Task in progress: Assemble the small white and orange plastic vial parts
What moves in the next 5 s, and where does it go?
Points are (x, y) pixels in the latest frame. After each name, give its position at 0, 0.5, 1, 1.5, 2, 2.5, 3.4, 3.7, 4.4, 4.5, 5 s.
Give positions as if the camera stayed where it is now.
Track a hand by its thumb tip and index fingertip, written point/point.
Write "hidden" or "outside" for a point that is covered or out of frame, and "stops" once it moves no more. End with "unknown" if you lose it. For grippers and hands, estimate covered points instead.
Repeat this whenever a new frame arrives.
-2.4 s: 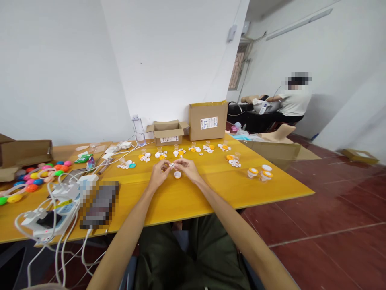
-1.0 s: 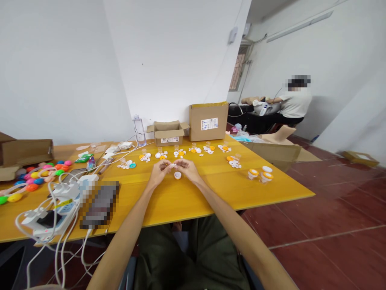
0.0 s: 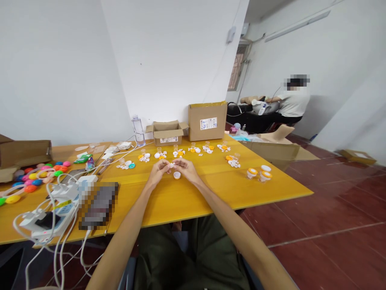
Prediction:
right hand: (171, 167)/(171, 164) (172, 167)/(171, 164) (172, 166)/(170, 163) (172, 166)/(170, 164) (172, 166)/(170, 164) (171, 166)/(171, 166) (171, 167)/(172, 166) (171, 167)/(172, 167) (174, 163)/(173, 165) (178, 160)/(177, 163) (180, 169)/(178, 169)

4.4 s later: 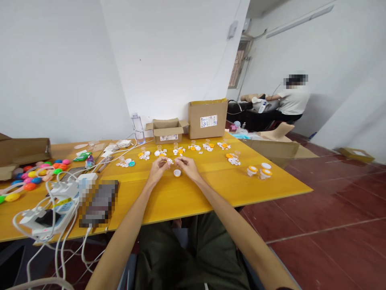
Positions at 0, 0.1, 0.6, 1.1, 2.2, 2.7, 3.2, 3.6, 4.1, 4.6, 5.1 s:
right hand: (174, 161)/(173, 163) (178, 158)/(177, 161) (180, 166)/(178, 166) (178, 161)/(174, 163) (173, 163)/(171, 164) stops

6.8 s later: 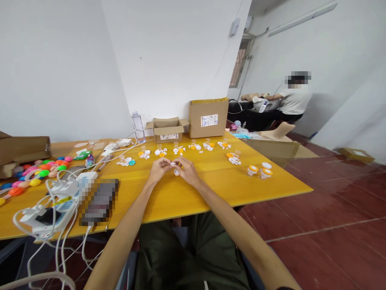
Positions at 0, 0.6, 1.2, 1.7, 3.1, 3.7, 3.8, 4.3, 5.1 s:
left hand: (174, 167)/(170, 165) (172, 165)/(168, 166) (174, 164)/(170, 163) (180, 175)/(176, 167) (178, 173)/(175, 174) (178, 173)/(175, 174) (178, 173)/(175, 174) (177, 171)/(177, 167) (176, 167)/(175, 162)
right hand: (171, 165)/(170, 168) (172, 165)/(170, 166) (172, 163)/(171, 164) (177, 158)/(176, 159) (173, 168)/(172, 170) (174, 168)/(171, 170) (173, 168)/(171, 170) (175, 161)/(175, 164) (173, 164)/(173, 165)

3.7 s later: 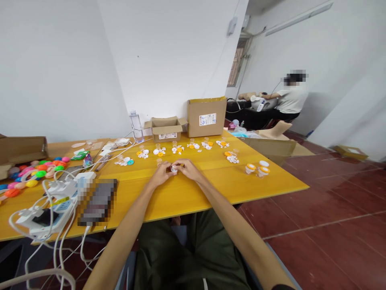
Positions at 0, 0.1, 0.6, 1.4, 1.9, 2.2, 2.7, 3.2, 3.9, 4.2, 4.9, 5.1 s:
white round plastic base: (174, 172) (174, 172) (174, 168) (173, 164) stops
small white plastic figure: (174, 167) (174, 167) (173, 165) (169, 163) stops
left hand: (177, 172)/(174, 173) (177, 172)/(174, 173) (176, 171)/(176, 166) (174, 166)/(174, 162) (175, 168)/(175, 162) (175, 168)/(175, 162) (173, 165)/(173, 160) stops
right hand: (172, 167)/(170, 170) (172, 167)/(170, 169) (174, 160)/(173, 163) (171, 163)/(171, 165) (171, 158)/(172, 168) (171, 157)/(174, 170) (172, 162)/(171, 164) (172, 159)/(173, 168) (173, 160)/(172, 160) (172, 162)/(171, 163) (172, 158)/(172, 167) (173, 159)/(171, 163)

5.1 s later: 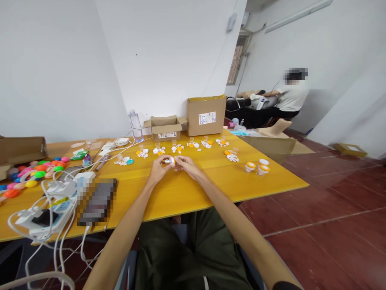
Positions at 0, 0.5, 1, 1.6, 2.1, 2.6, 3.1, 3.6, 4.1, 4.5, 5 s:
small white plastic figure: (168, 161) (169, 162) (169, 161) (169, 162) (169, 161) (171, 159) (174, 155) (170, 162) stops
clear plastic vial cup: hidden hidden hidden hidden hidden hidden (158, 161) (157, 157) (160, 157) (165, 158) (170, 161)
left hand: (174, 164)/(173, 159) (174, 165)/(174, 160) (173, 165)/(173, 160) (174, 165)/(174, 160) (174, 165)/(174, 160) (173, 167)/(171, 155) (161, 163)/(161, 158) (157, 154)/(159, 152) (160, 153)/(163, 155) (168, 158)/(167, 153) (174, 162)/(171, 157)
right hand: (172, 158)/(171, 162) (172, 159)/(172, 165) (172, 157)/(171, 164) (171, 157)/(171, 167) (171, 160)/(171, 165) (174, 157)/(175, 162) (174, 158)/(177, 156) (169, 169)/(170, 163) (169, 174)/(170, 167) (167, 175)/(168, 166) (172, 164)/(164, 155)

